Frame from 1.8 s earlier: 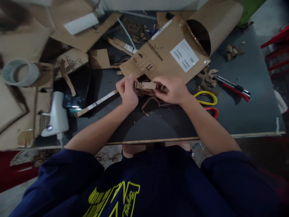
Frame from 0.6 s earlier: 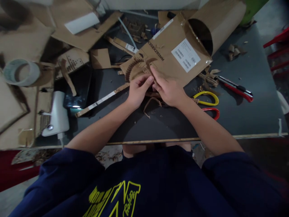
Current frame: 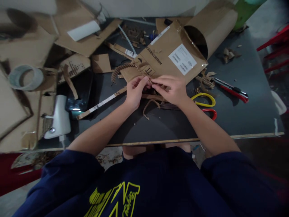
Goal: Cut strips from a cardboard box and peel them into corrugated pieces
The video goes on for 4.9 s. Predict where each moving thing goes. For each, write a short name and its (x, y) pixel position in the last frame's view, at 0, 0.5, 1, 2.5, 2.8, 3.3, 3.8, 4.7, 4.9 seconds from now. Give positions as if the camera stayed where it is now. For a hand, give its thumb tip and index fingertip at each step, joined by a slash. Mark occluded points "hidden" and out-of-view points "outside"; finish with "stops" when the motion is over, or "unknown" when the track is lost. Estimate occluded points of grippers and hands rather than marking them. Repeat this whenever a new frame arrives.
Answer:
long corrugated cardboard strip: (131, 65) (132, 64) (133, 58) (135, 57) (135, 55) (134, 57) (137, 61) stops
left hand: (147, 75)/(149, 81) (148, 76)/(150, 83) (149, 78)/(148, 81) (148, 78)/(148, 81) (150, 78)/(149, 81) (149, 74)/(152, 78) (149, 74)/(152, 78) (153, 75)/(153, 81) (154, 76)/(153, 83)
right hand: (154, 86)/(149, 82) (155, 84)/(152, 86) (156, 81)/(154, 81) (153, 84)/(154, 86) (154, 84)/(154, 87) (152, 87)/(151, 84) (155, 87)/(151, 83) (157, 86)/(154, 87) (157, 87)/(155, 87)

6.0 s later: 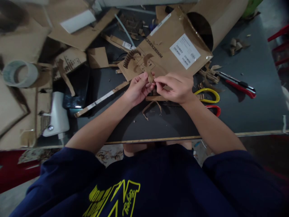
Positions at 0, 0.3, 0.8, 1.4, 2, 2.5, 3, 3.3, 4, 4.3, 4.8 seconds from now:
long corrugated cardboard strip: (136, 53) (136, 53) (138, 52) (139, 52) (143, 56) (149, 45) (142, 50) (141, 49) (141, 49) (139, 49) (138, 52)
left hand: (147, 70)/(154, 75) (149, 71)/(154, 75) (148, 70)/(153, 74) (148, 72)/(153, 74) (152, 73)/(152, 82) (156, 75)/(151, 86) (149, 70)/(151, 79) (147, 69)/(153, 74) (152, 70)/(150, 80) (148, 68)/(152, 74) (152, 70)/(151, 79)
right hand: (157, 84)/(152, 81) (157, 83)/(153, 82) (157, 83)/(154, 81) (157, 83)/(154, 81) (157, 84)/(156, 85) (157, 89)/(154, 88) (153, 86)/(149, 82) (154, 83)/(149, 82) (155, 82)/(154, 83) (155, 80)/(154, 73) (156, 82)/(151, 81)

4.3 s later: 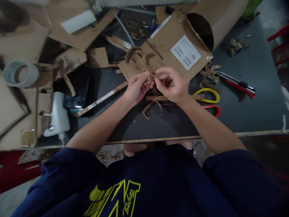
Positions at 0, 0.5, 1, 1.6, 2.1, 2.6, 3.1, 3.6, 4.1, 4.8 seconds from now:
long corrugated cardboard strip: (140, 49) (139, 52) (137, 49) (135, 52) (146, 72) (139, 82) (140, 78) (140, 73) (138, 83) (138, 82)
short piece of brown liner paper: hidden hidden hidden hidden hidden hidden (171, 67) (199, 46) (176, 64) (176, 64)
left hand: (149, 68)/(152, 74) (152, 70)/(151, 79) (153, 75)/(153, 70) (156, 83)/(154, 75) (160, 86)/(153, 77) (148, 76)/(152, 80) (147, 74)/(149, 81) (137, 67)/(141, 79) (149, 77)/(151, 85) (147, 77)/(151, 84)
right hand: (155, 80)/(154, 73) (156, 82)/(152, 82) (155, 77)/(152, 77) (156, 77)/(154, 78) (161, 71)/(164, 80) (156, 78)/(154, 81) (168, 65)/(159, 69) (192, 45)/(192, 56) (154, 80)/(155, 74) (156, 82)/(153, 80)

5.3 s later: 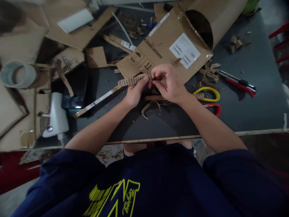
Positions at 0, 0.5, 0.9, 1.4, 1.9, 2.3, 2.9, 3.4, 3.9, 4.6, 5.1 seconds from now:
left hand: (146, 76)/(148, 85) (147, 78)/(145, 88) (146, 78)/(142, 89) (145, 78)/(143, 90) (145, 79)/(144, 90) (145, 76)/(144, 89) (145, 76)/(145, 90) (147, 81)/(142, 89) (146, 80)/(142, 88) (148, 79)/(144, 89) (147, 74)/(143, 86)
right hand: (154, 82)/(152, 79) (152, 88)/(147, 85) (150, 91)/(146, 92) (150, 90)/(146, 88) (149, 90)/(146, 89) (150, 89)/(146, 88) (150, 90)/(145, 88) (150, 89)/(148, 85) (149, 89)/(151, 82) (148, 90)/(149, 78) unknown

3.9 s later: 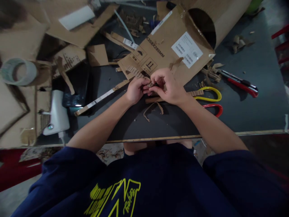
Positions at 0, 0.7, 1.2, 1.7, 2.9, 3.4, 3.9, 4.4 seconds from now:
long corrugated cardboard strip: (139, 74) (140, 74) (139, 74) (139, 75) (150, 86) (153, 89) stops
left hand: (148, 78)/(144, 87) (150, 78)/(146, 87) (149, 72)/(144, 85) (146, 72)/(143, 84) (158, 76)/(156, 80) (160, 82)/(154, 83) (154, 81)/(153, 83) (151, 79)/(152, 79)

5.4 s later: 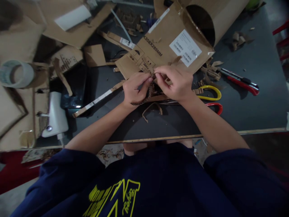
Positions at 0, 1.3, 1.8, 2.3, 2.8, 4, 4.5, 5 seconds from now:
left hand: (152, 80)/(155, 80) (151, 81)/(152, 80) (150, 83)/(156, 79) (153, 84)/(158, 82) (154, 82)/(157, 82) (150, 76)/(154, 83) (152, 78)/(151, 87) (150, 78)/(154, 82)
right hand: (155, 76)/(151, 74) (154, 71)/(150, 72) (155, 68)/(151, 71) (160, 65)/(152, 68) (154, 67)/(151, 71) (153, 75)/(148, 72) (154, 75)/(149, 71) (157, 70)/(153, 69)

